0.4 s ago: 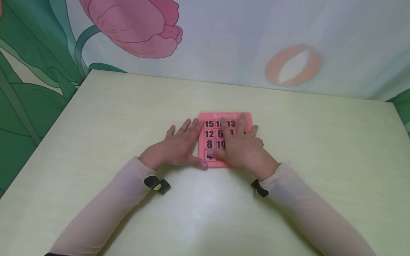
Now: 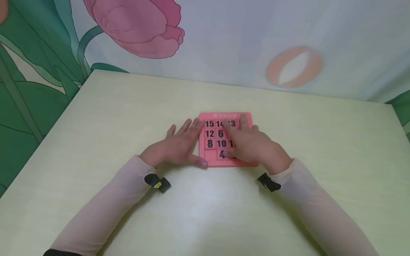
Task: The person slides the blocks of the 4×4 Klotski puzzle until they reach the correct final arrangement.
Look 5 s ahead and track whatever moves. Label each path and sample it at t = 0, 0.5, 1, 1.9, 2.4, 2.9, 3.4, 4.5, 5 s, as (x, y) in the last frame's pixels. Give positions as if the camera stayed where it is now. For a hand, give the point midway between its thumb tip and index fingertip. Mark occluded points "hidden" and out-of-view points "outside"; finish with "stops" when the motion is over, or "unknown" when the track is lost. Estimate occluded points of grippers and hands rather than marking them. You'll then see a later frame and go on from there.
pink number 1 tile: hidden hidden hidden hidden (245, 145) hidden hidden (245, 146) (244, 134)
pink number 8 tile: (210, 144) (209, 154) stops
pink number 12 tile: (209, 134) (209, 134) (210, 141) (211, 146) stops
pink number 15 tile: (209, 124) (209, 124) (209, 124) (210, 135) stops
pink number 14 tile: (220, 124) (220, 124) (220, 124) (220, 124) (213, 127) (210, 125) stops
pink number 13 tile: (231, 124) (231, 124) (231, 124) (231, 124) (231, 124) (222, 127) stops
pink number 9 tile: (242, 125) (242, 125) (242, 125) (242, 125) (242, 125) (242, 125) (233, 127) stops
right hand: (221, 137) (212, 163) (215, 160) (216, 146) (209, 151) (212, 142) (225, 135) (240, 126) (241, 130)

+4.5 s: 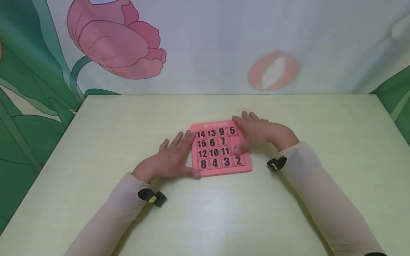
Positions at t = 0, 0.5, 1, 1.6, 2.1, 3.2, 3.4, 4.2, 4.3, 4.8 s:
pink number 1 tile: (236, 150) (234, 139) stops
pink number 4 tile: (215, 164) (215, 164) (215, 164) (215, 161) (226, 160) stops
pink number 12 tile: (202, 154) (202, 154) (202, 154) (202, 154) (202, 153) (203, 163) stops
pink number 15 tile: (202, 144) (202, 144) (202, 144) (202, 144) (202, 144) (202, 144) (200, 143) (202, 152) stops
pink number 14 tile: (201, 134) (201, 134) (201, 134) (201, 134) (201, 134) (201, 134) (201, 134) (200, 143) stops
pink number 13 tile: (211, 133) (211, 133) (211, 133) (211, 133) (211, 133) (211, 133) (211, 133) (211, 133) (210, 133) (200, 135)
right hand: (230, 132) (231, 135) (226, 135) (217, 140) (207, 159) (201, 162) (206, 160) (209, 162) (206, 159) (198, 156)

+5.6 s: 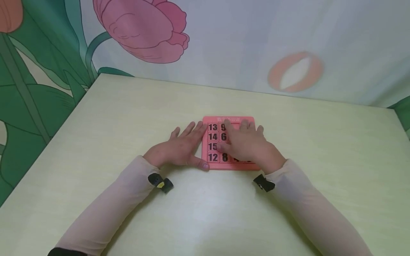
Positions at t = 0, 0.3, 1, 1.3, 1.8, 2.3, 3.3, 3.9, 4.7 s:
pink number 2 tile: hidden hidden (247, 147) (247, 146) (246, 136) stops
pink number 3 tile: hidden hidden (248, 157) (248, 157) (248, 157) (247, 146) hidden hidden hidden
pink number 8 tile: (225, 158) (225, 158) (225, 158) (225, 158) (225, 158) (225, 158) (234, 156) hidden hidden
pink number 12 tile: (213, 157) (213, 157) (213, 157) (213, 157) (213, 157) (213, 157) (213, 157) (225, 156) hidden
pink number 5 tile: (244, 127) (235, 127) stops
right hand: (218, 134) (217, 134) (244, 122) (243, 129) (243, 132) (238, 133) (229, 136) (221, 142) (216, 162)

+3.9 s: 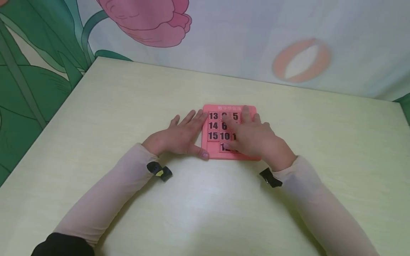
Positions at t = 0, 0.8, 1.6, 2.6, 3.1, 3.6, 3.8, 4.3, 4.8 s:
pink number 14 tile: (213, 126) (212, 133) (214, 136) stops
pink number 13 tile: (213, 116) (213, 116) (213, 117) (213, 117) (214, 119) (213, 125) stops
pink number 9 tile: (224, 116) (224, 116) (224, 116) (224, 116) (224, 116) (224, 116) (224, 115) (213, 116) (214, 116)
right hand: (222, 132) (216, 153) (221, 140) (211, 122) (211, 123) (217, 131) (216, 131) (209, 128) (222, 126)

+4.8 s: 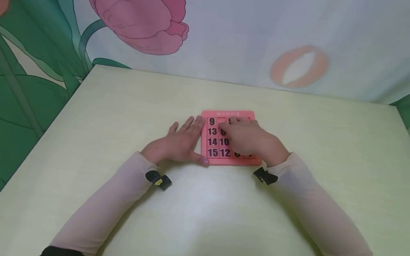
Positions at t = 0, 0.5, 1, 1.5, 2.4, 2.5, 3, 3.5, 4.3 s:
pink number 2 tile: (245, 131) (246, 131) (246, 132) (245, 127) (246, 122) stops
pink number 3 tile: hidden hidden (247, 142) (247, 142) (247, 142) (248, 142) (247, 132) stops
pink number 4 tile: (248, 152) (248, 152) (248, 152) (248, 152) (248, 152) (248, 152) (248, 152) (248, 146) (248, 143)
pink number 8 tile: (237, 153) (237, 153) (237, 153) (237, 153) (237, 153) (237, 153) (237, 153) (237, 153) (249, 154)
pink number 5 tile: (232, 122) (223, 123) stops
right hand: (221, 131) (225, 127) (253, 131) (254, 123) (246, 126) (242, 126) (242, 121) (238, 130) (236, 134)

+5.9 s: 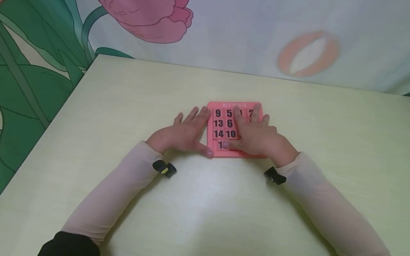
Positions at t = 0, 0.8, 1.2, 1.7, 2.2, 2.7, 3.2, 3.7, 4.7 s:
pink number 1 tile: (241, 114) (241, 114) (241, 114) (241, 114) (241, 114) (241, 114) (230, 115) stops
pink number 2 tile: (251, 114) (251, 114) (251, 114) (251, 114) (251, 114) (251, 114) (251, 114) (242, 114) (240, 114)
pink number 15 tile: (223, 145) hidden hidden hidden (232, 146) stops
pink number 14 tile: (218, 134) (218, 145) stops
pink number 13 tile: (218, 123) (218, 123) (217, 124) (218, 135) stops
pink number 9 tile: (218, 113) (218, 113) (218, 113) (217, 114) (218, 124) stops
pink number 5 tile: (229, 114) (229, 114) (229, 114) (229, 114) (228, 114) (218, 114) stops
right hand: (229, 126) (221, 153) (213, 140) (216, 131) (226, 136) (223, 136) (224, 134) (232, 132) (255, 143)

